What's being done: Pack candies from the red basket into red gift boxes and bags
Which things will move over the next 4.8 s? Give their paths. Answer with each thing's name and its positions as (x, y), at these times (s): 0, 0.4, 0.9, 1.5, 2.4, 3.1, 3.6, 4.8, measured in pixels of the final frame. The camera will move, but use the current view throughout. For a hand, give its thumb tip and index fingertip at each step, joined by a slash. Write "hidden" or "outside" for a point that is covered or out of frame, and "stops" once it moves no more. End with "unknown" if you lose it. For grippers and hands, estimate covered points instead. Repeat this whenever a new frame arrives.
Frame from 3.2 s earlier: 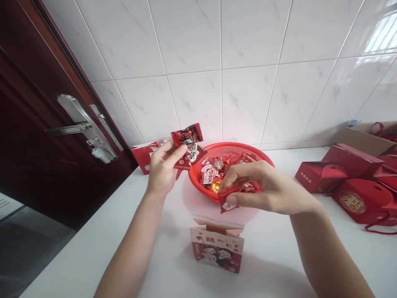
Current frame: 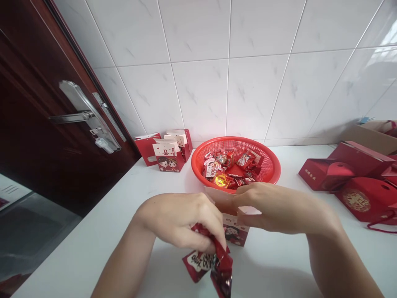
bride and groom gift bag: (232, 222) (234, 212) (234, 227) (229, 220) (230, 219) (230, 219) (230, 219) (228, 212)
bunch of dark red snack packets: (210, 262) (221, 236) (229, 213) (218, 195) (225, 190) (230, 182) (228, 196) hidden
left hand: (218, 252)/(230, 270) (220, 226)/(231, 235) (231, 204)/(232, 208) (216, 185)/(225, 189) (230, 188)/(241, 181) (232, 181)/(244, 167) (228, 196)/(250, 191) (214, 189)/(213, 193)
right hand: (236, 216)/(243, 223) (239, 203)/(250, 211) (249, 208)/(253, 211) (249, 207)/(255, 207) (248, 208)/(246, 213) (248, 211)/(246, 209) (249, 208)/(247, 211) (245, 199)/(244, 188)

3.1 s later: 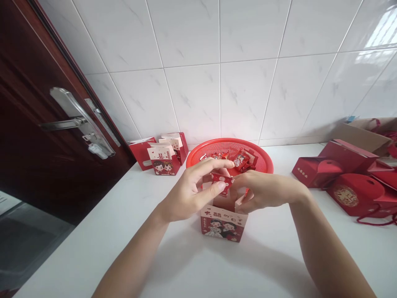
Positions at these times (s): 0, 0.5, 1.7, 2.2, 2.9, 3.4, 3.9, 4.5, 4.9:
bride and groom gift bag: (223, 220) (223, 221) (221, 214) (221, 197) (222, 193) (225, 191) (237, 176) (295, 150) (294, 169)
bunch of dark red snack packets: (221, 184) (221, 197) hidden hidden hidden hidden hidden hidden hidden
left hand: (223, 182)/(235, 168) (221, 198)/(242, 191) (208, 192)/(207, 195) (207, 165)/(207, 157) (208, 164)/(208, 156) (210, 166)/(206, 165) (204, 163)/(200, 150) (271, 282)/(273, 284) (265, 288)/(269, 296)
right hand: (241, 211)/(239, 210) (242, 209)/(240, 211) (238, 200)/(237, 189) (234, 174)/(241, 177) (240, 158)/(237, 163) (234, 160)/(237, 164) (264, 148)/(268, 160) (317, 142)/(324, 153) (307, 162)/(308, 167)

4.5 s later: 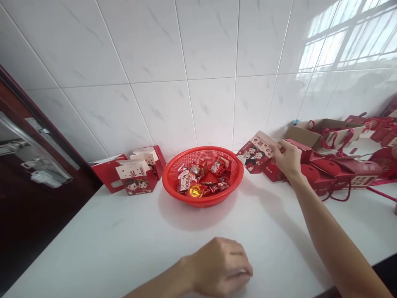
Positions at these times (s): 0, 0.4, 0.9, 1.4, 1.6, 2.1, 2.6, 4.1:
bride and groom gift bag: (257, 152) (262, 168) (271, 163) (273, 163) stops
gift bag with cartoon couple faces: (136, 177) (136, 177) (136, 177) (136, 177) (136, 177) (136, 177) (137, 178) (215, 229)
left hand: (248, 276)/(251, 279) (246, 285)/(250, 292) (247, 286)/(251, 293) (251, 290)/(251, 293) (250, 290)/(250, 293) (206, 220)/(208, 222) (133, 174)/(132, 171) (210, 214)/(211, 204)
right hand: (271, 143)/(276, 152) (269, 161)/(270, 164) (280, 159)/(278, 160) (277, 161)/(282, 150) (267, 163)/(270, 154) (258, 177)/(256, 175) (254, 179)/(252, 177) (231, 215)/(221, 206)

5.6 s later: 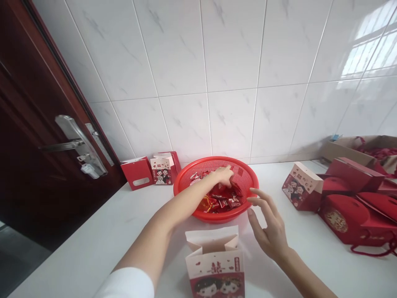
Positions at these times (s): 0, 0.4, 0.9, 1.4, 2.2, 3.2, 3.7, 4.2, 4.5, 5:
white snack packet with red lettering: hidden hidden hidden hidden hidden (195, 201) (218, 182) (246, 193) stops
pink and red candy packet: hidden (218, 193) (230, 195) stops
left hand: (232, 185)/(231, 182) (219, 184)/(220, 183) (205, 185)/(204, 181) (209, 201)/(214, 182) (211, 170)/(210, 168) (206, 205)/(203, 197) (223, 180)/(220, 181) (246, 194)/(250, 187) (243, 185)/(245, 183) (213, 213)/(219, 204)
right hand: (252, 208)/(246, 202) (239, 211)/(233, 205) (239, 212)/(233, 205) (238, 212)/(233, 206) (238, 213)/(233, 207) (239, 212)/(233, 206) (239, 210)/(234, 201) (248, 197)/(248, 208) (250, 197)/(249, 206) (251, 197)/(251, 208)

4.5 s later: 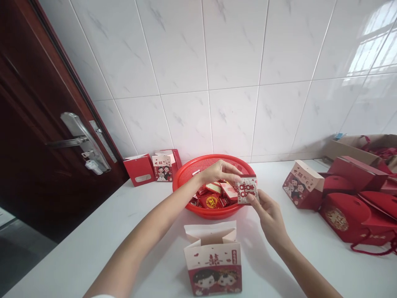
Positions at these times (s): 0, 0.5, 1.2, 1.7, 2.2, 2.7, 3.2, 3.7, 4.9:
white snack packet with red lettering: (247, 190) (246, 191) (246, 190) (247, 190) (246, 192) (246, 192) (246, 191) (235, 181) (235, 174)
red packet with gold emblem: (211, 201) (207, 199) (210, 177) (209, 180) (200, 175) (202, 176) (209, 178) (211, 181) (223, 184)
left hand: (242, 181)/(244, 179) (212, 209)/(219, 200) (211, 186)/(216, 175) (209, 191)/(213, 175) (203, 173)/(204, 170) (209, 170)/(205, 169) (214, 171)/(206, 171) (219, 172)/(212, 173) (205, 199)/(202, 192)
right hand: (249, 193)/(247, 202) (250, 194)/(249, 204) (249, 193)/(246, 201) (249, 194)/(243, 195) (249, 194)/(246, 200) (249, 194)/(243, 196) (249, 194)/(245, 199) (235, 185)/(233, 186) (229, 183)/(229, 173)

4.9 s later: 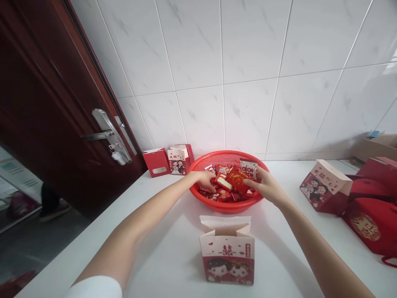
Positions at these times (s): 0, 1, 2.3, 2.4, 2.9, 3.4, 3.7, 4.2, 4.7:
white snack packet with red lettering: (248, 170) (254, 163) (255, 162) (255, 162) (256, 163) (257, 164) stops
red packet with gold emblem: (236, 179) (240, 172) (243, 176) (244, 178) (248, 173) (251, 161) stops
small gold and white candy: hidden hidden (232, 170) (231, 170) (246, 165) (248, 167) (250, 166) (248, 167) (248, 168)
left hand: (216, 193)/(214, 186) (229, 188)/(231, 181) (230, 175)/(229, 174) (227, 167)/(228, 170) (240, 169)/(244, 165) (239, 171)/(248, 170) (227, 186)/(232, 187) (224, 188)/(231, 190) (226, 190)/(228, 183)
right hand: (242, 178)/(243, 169) (245, 171)/(248, 164) (247, 174)/(249, 165) (247, 175)/(249, 164) (250, 165)/(257, 169) (249, 165)/(257, 162) (250, 163)/(257, 161) (249, 165)/(255, 162) (248, 165)/(254, 161)

